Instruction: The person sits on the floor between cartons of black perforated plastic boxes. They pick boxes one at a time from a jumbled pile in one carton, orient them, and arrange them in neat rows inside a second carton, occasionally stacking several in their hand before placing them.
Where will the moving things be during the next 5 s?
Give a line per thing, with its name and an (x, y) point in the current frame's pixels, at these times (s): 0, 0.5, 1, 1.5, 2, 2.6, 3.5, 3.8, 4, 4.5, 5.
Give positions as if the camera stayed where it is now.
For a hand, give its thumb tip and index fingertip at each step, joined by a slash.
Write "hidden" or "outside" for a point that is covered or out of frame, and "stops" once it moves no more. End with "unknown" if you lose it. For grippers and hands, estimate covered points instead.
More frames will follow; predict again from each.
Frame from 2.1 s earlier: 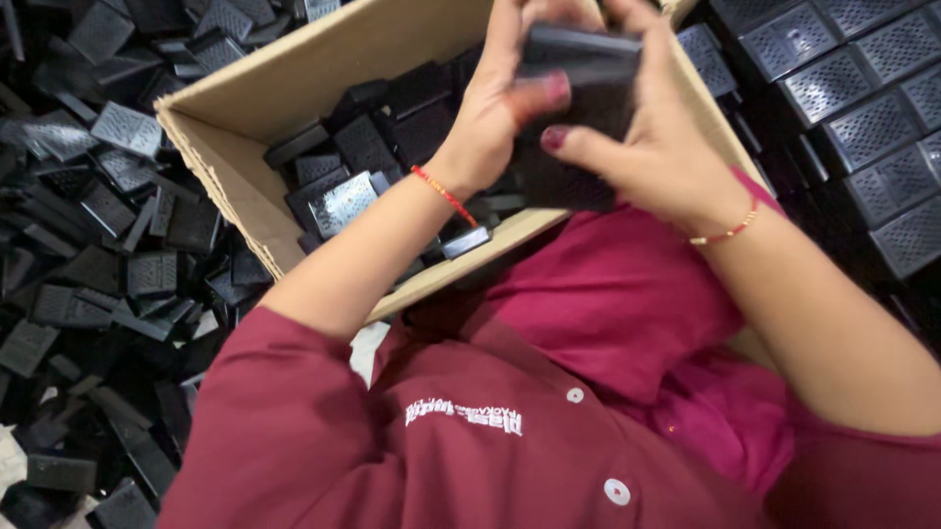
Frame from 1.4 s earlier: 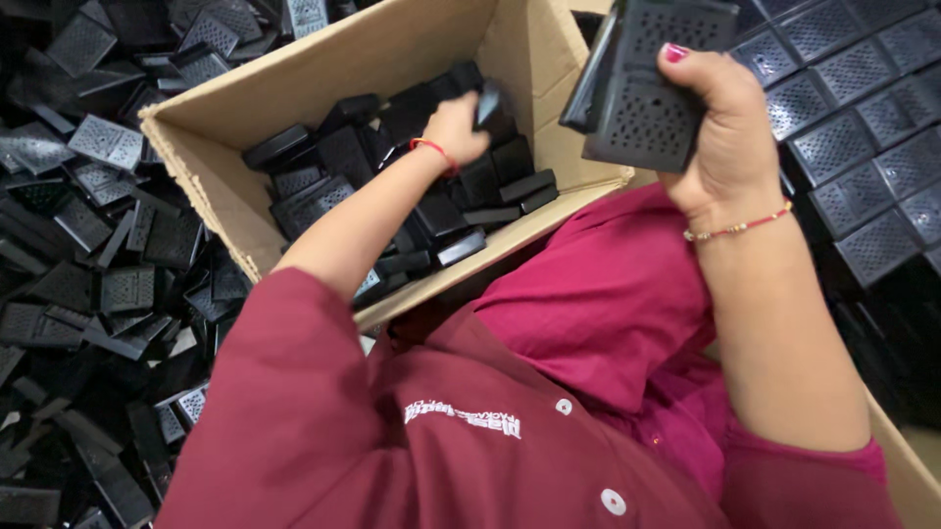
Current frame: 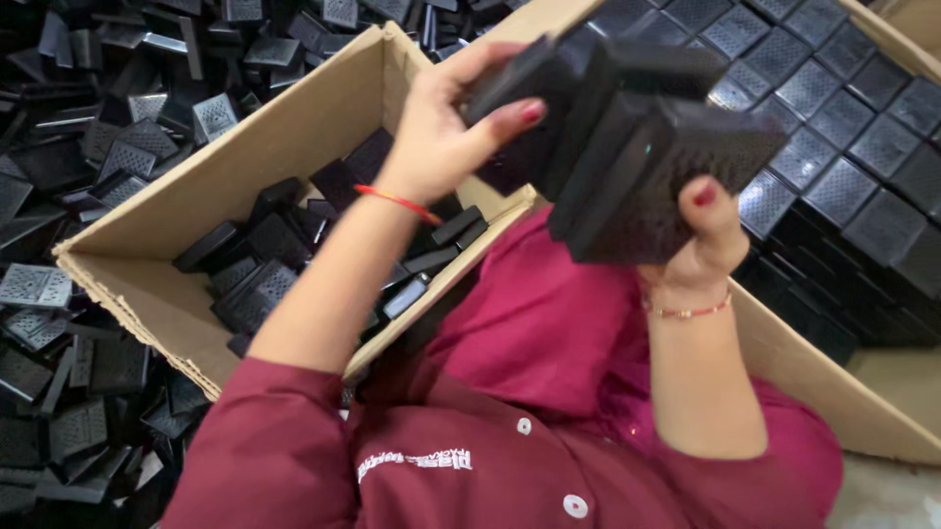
stack of black perforated boxes: (654, 159) (698, 362) (689, 404) (717, 419) (657, 437) (834, 410) (767, 264) (776, 267) (776, 266) (802, 289) (785, 298)
left hand: (529, 123)/(530, 69) (668, 257)/(676, 185) (680, 357)/(666, 292) (648, 517)/(677, 315) (619, 494)/(629, 328) (748, 451)/(781, 274) (757, 300)/(715, 271) (754, 305)/(729, 267) (727, 276)/(715, 278) (666, 302)/(663, 300) (659, 322)/(662, 325)
right hand: (693, 185)/(663, 108) (795, 328)/(729, 246) (753, 459)/(717, 373) (731, 500)/(750, 390) (649, 522)/(680, 406) (795, 475)/(852, 363) (771, 270)/(746, 259) (777, 270)/(755, 258) (777, 266)/(757, 256) (809, 286)/(790, 275) (791, 298)/(770, 289)

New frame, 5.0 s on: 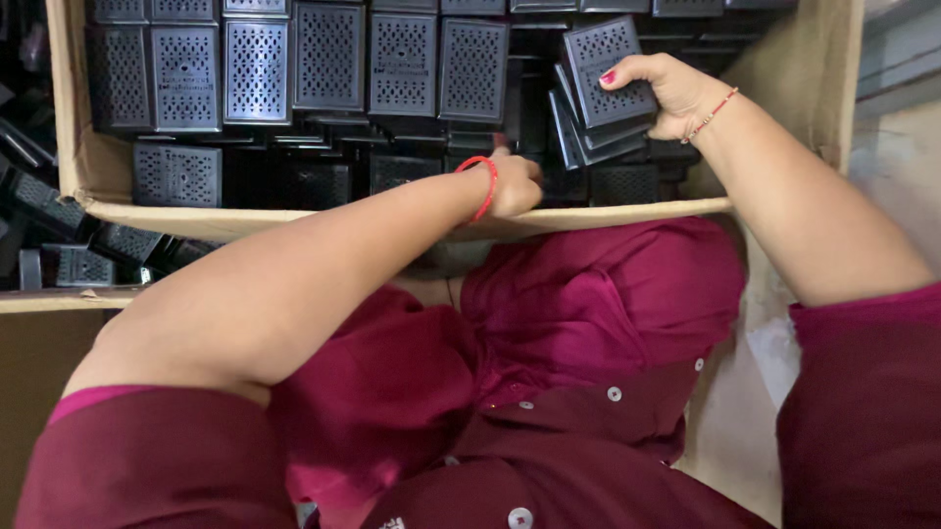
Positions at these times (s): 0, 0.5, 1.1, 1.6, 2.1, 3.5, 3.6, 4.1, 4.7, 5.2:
stack of black perforated boxes: (606, 82) (606, 80) (589, 81) (544, 74) (545, 39) hidden hidden hidden hidden hidden
black perforated box: hidden hidden hidden hidden hidden (123, 313) (258, 195) (562, 41) hidden hidden
left hand: (527, 192)/(537, 184) (533, 207)/(537, 212) (538, 202)/(541, 200) (545, 173)/(545, 153) (525, 134)/(531, 129) (3, 320)/(42, 263) (117, 304)/(157, 259) (278, 346)/(194, 308) (179, 356)/(120, 352) (273, 396)/(231, 366)
right hand: (610, 80)/(588, 83) (614, 74)/(589, 74) (588, 80)/(570, 78) (585, 29)/(529, 75) (586, 16)/(538, 91) (226, 283)/(107, 329) (349, 199)/(261, 198) (576, 111)/(585, 22) (146, 288)/(46, 259) (122, 409)/(33, 390)

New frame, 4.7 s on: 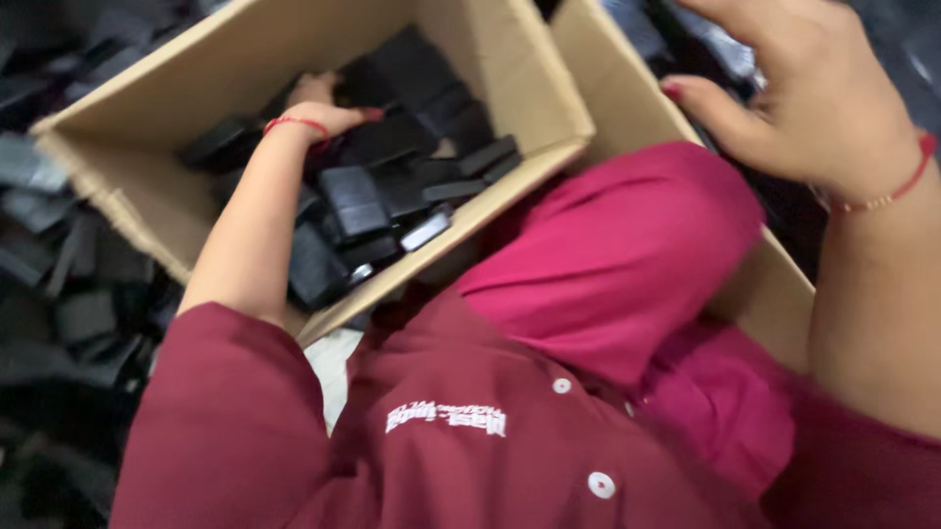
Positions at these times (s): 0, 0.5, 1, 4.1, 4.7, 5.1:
stack of black perforated boxes: hidden (312, 130) (465, 116) (567, 56) (643, 31) (761, 201)
left hand: (384, 120)/(343, 72) (381, 214)/(376, 164) (443, 61)/(447, 50) unknown
right hand: (682, 85)/(700, 11) (458, 116)/(432, 41) (462, 136)/(442, 38) outside (707, 26)/outside (729, 332)/outside

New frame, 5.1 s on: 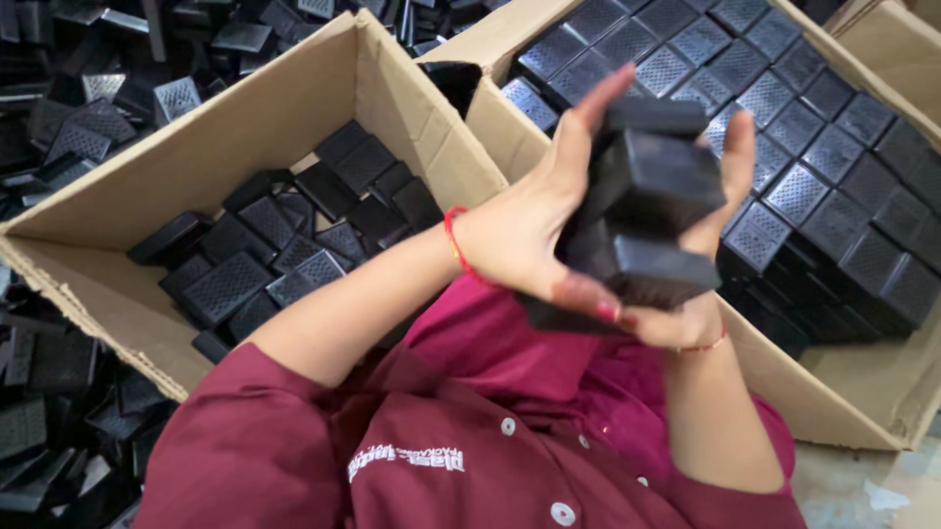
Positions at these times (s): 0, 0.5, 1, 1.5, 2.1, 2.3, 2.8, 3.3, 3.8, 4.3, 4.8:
stack of black perforated boxes: (640, 213) (580, 290) (620, 292) (821, 338) (742, 306) (746, 297) (751, 290) hidden hidden hidden hidden
black perforated box: hidden hidden hidden hidden hidden hidden hidden hidden hidden (474, 133) (791, 218)
left hand: (604, 319)/(600, 77) (538, 376)/(554, 180) (608, 311)/(620, 282) (853, 327)/(760, 283) (736, 382)/(717, 380) (705, 368)/(691, 361) (724, 332)/(717, 332) (317, 229)/(301, 179) (354, 291)/(346, 226) (468, 114)/(487, 99) (496, 136)/(506, 104)
right hand: (641, 321)/(750, 135) (661, 265)/(638, 213) (655, 373)/(707, 234) (858, 333)/(833, 329) (760, 294)/(728, 291) (776, 282)/(728, 285) (821, 289)/(764, 330) (689, 215)/(698, 206) (413, 193)/(405, 157) (468, 164)/(464, 81) (859, 241)/(872, 227)

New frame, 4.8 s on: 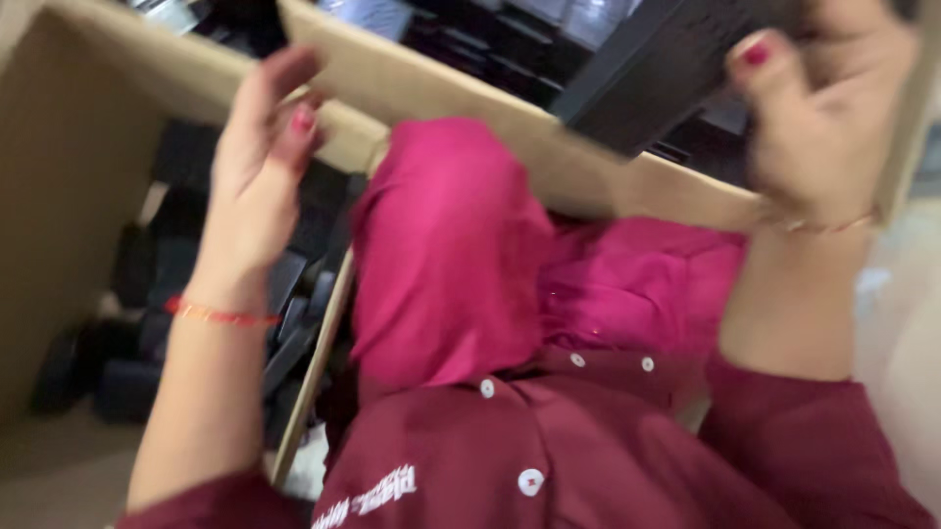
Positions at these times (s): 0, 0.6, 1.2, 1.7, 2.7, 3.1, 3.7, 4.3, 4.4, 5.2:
black perforated box: (669, 66) (736, 106) hidden hidden hidden hidden hidden hidden hidden hidden
stack of black perforated boxes: hidden hidden (296, 173) (192, 107) (250, 88) (241, 88) (247, 80) (268, 75) (288, 70) (541, 156)
left hand: (298, 128)/(298, 64) (324, 212)/(274, 153) (318, 186)/(276, 162) (180, 149)/(129, 81) (229, 227)/(193, 194) (220, 173)/(167, 172) (223, 206)/(187, 183) (182, 87)/(108, 23) (185, 56)/(126, 11) (436, 236)/(302, 84)
right hand: (741, 74)/(755, 43) (747, 115)/(783, 65) (684, 71)/(718, 7) unknown

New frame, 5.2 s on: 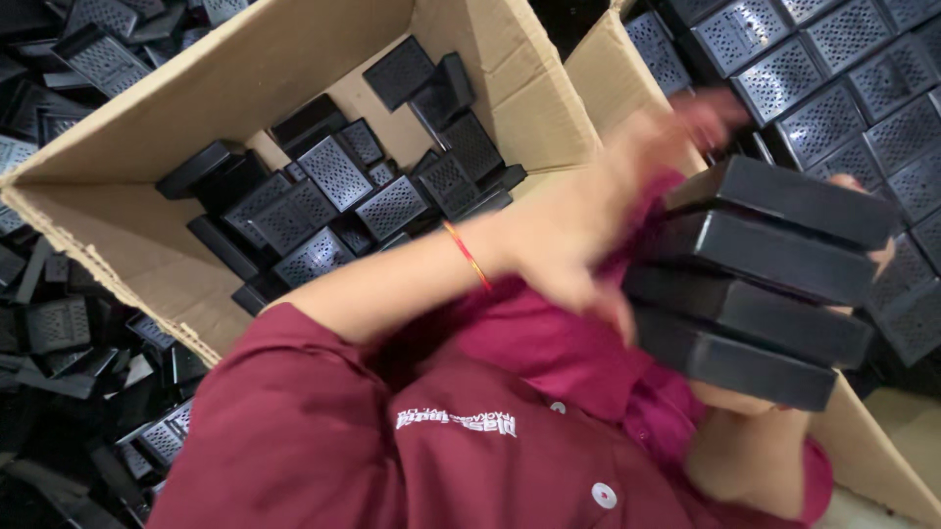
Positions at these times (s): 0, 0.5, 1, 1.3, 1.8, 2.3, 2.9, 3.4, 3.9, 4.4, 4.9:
stack of black perforated boxes: (757, 279) (812, 298) (911, 421) outside (871, 390) (848, 366) outside outside hidden hidden hidden
small stack of black perforated boxes: (400, 73) (408, 69) (393, 72) (366, 95) (363, 94) (273, 78) (781, 318) outside (895, 360) hidden hidden
left hand: (626, 283)/(645, 111) (449, 84)/(405, 30) (424, 84)/(408, 53) (386, 98)/(366, 87) (380, 89)/(376, 63) (301, 75)/(291, 63) (732, 336)/(805, 205) (756, 336)/(809, 244) (759, 346)/(828, 281) (386, 224)/(391, 145) (348, 229)/(378, 135)
right hand: (840, 263)/(840, 216) (845, 319)/(820, 281) outside/(937, 410) outside (883, 384)/(861, 366) (857, 351)/(828, 341) (827, 460)/(930, 391) outside outside/(909, 375) (906, 324)/(931, 282) (595, 227)/(598, 151)

